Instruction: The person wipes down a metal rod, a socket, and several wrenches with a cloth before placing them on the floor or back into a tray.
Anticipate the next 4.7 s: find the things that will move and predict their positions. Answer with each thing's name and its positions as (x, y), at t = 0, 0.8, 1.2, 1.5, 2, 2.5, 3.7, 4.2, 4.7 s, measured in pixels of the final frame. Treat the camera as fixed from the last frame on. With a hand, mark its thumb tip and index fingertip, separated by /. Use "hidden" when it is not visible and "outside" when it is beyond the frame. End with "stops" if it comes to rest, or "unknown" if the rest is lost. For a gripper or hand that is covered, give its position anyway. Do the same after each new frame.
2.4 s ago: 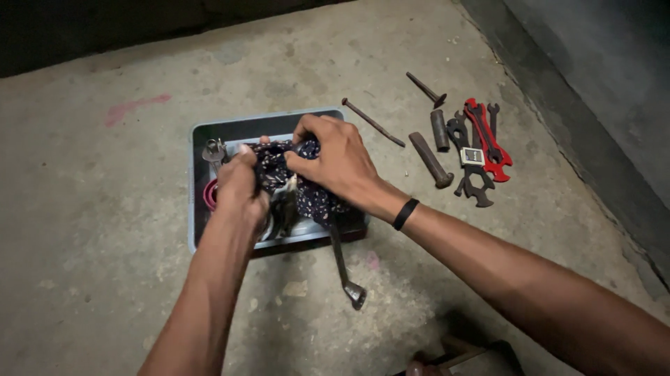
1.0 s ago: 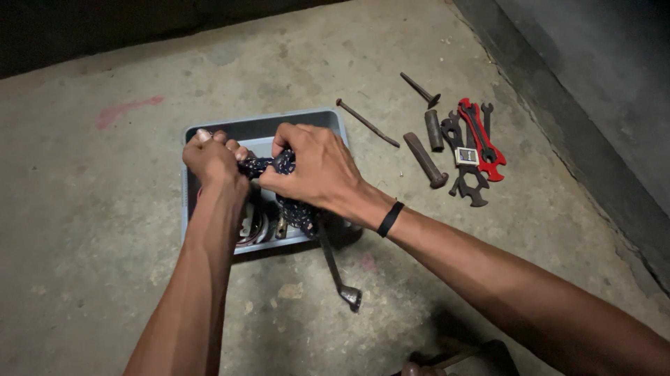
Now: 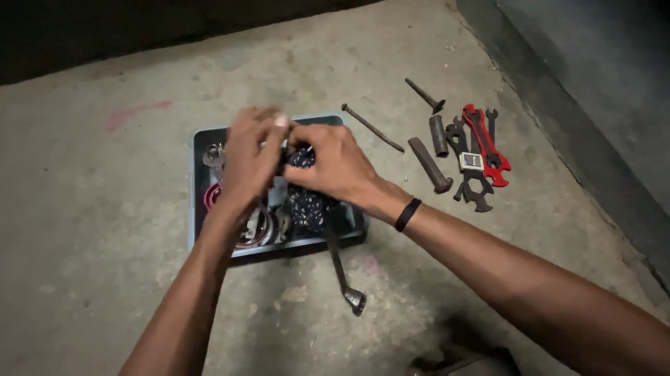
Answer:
dark speckled cloth: (307, 193) (298, 191) (299, 192) (299, 192) (300, 190) (291, 188) (289, 182) (284, 186) (305, 181)
left hand: (279, 120)/(281, 118) (278, 119)/(274, 157) (275, 119)/(274, 154) (267, 122)/(270, 150) (257, 121)/(262, 149) (245, 127)/(250, 153) (241, 128)/(246, 153) (235, 130)/(237, 155) (259, 118)/(265, 128)
right hand: (288, 166)/(296, 146) (278, 166)/(293, 149) (281, 166)/(296, 148) (281, 166)/(299, 150) (286, 165)/(303, 149) (280, 168)/(299, 149) (284, 178)/(302, 157) (284, 182)/(302, 161) (295, 166)/(307, 149)

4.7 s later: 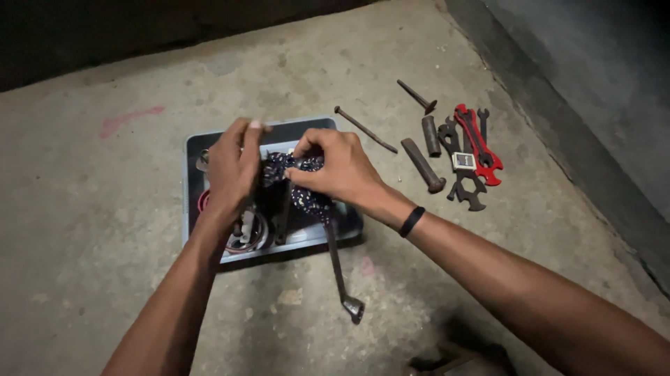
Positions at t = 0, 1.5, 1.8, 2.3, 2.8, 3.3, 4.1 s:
long dark ring wrench: (331, 238) (345, 233) (336, 223) (307, 223) (308, 229) (319, 225) (263, 183)
dark speckled cloth: (304, 186) (296, 230) (312, 241) (312, 238) (314, 178) (297, 187) (318, 212)
left hand: (257, 124)/(262, 133) (298, 174)/(314, 177) (319, 181)/(327, 196) (298, 170)/(300, 186) (280, 159)/(300, 178) (260, 144)/(302, 161) (211, 152)/(207, 154)
right hand: (293, 172)/(305, 154) (312, 161)/(331, 152) (304, 151)/(318, 140) (315, 218)/(307, 187) (321, 153)/(330, 128) (304, 193)/(286, 165) (324, 223)/(316, 186)

